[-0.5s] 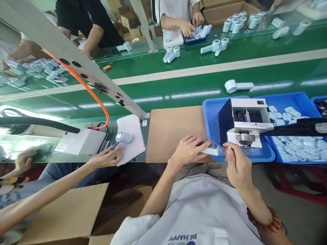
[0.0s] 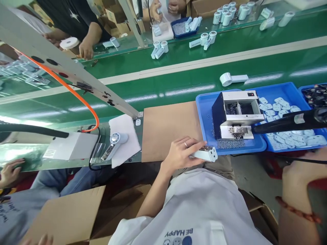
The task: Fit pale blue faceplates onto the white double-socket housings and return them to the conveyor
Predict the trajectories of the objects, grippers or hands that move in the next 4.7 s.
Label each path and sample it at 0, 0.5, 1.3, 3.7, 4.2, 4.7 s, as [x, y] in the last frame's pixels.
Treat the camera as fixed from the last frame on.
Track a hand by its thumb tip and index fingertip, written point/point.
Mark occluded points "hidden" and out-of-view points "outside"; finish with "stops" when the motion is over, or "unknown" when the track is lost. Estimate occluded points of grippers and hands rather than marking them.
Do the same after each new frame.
white fan housing with open handle: [200, 152] [210, 162] [199, 193] [150, 59] [155, 57] [141, 62]
left hand: [204, 159]/[205, 143] [214, 165]/[217, 156] [205, 205]/[198, 188] [153, 63]/[148, 58] [171, 59]/[165, 55] [197, 144]/[192, 135]

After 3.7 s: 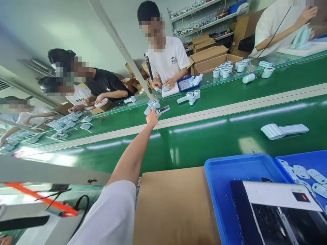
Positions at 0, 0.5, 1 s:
white fan housing with open handle: [159, 111] [162, 114] [144, 129]
left hand: [162, 114]/[157, 110] [177, 112]/[172, 109] outside/[211, 234]

